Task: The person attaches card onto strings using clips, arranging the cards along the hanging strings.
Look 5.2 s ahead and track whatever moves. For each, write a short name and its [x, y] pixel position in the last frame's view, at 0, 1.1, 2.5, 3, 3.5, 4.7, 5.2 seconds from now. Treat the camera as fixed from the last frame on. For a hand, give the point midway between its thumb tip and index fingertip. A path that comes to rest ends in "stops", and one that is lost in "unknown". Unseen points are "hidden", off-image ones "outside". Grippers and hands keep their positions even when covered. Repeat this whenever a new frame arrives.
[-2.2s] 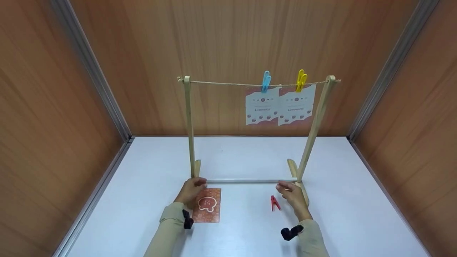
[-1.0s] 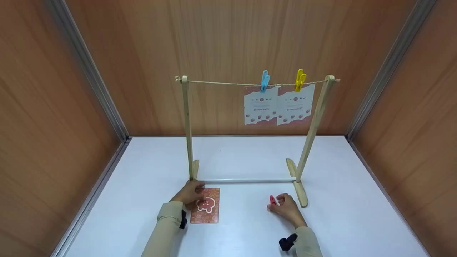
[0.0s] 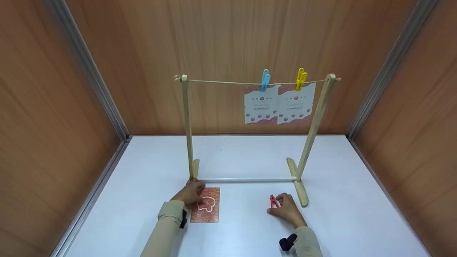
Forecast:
red bear card: [206, 205] [206, 205] [209, 207] [208, 207] [209, 207] [211, 200] [212, 190]
left hand: [203, 194] [203, 196] [203, 197] [203, 197] [204, 196] [204, 183] [202, 174]
right hand: [269, 205] [269, 205] [270, 205] [272, 204] [272, 204] [268, 198] [266, 192]

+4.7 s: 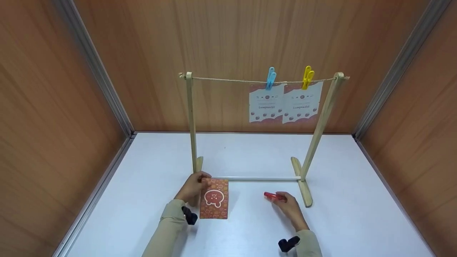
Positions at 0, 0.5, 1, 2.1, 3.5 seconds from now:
red bear card: [214, 198] [216, 188] [216, 174] [220, 145] [226, 113]
red clothespin: [272, 196] [271, 194] [268, 187] [258, 153] [244, 103]
left hand: [208, 180] [205, 172] [205, 160] [205, 131] [209, 97]
right hand: [272, 197] [270, 191] [266, 183] [257, 149] [246, 97]

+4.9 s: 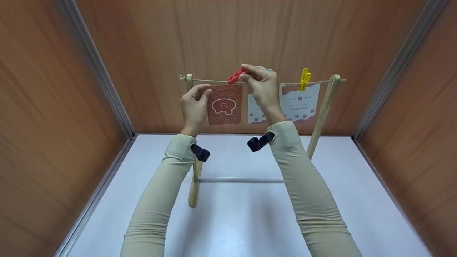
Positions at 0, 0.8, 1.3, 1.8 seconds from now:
red clothespin: [236, 76] [230, 80] stops
right hand: [237, 70] [229, 73] stops

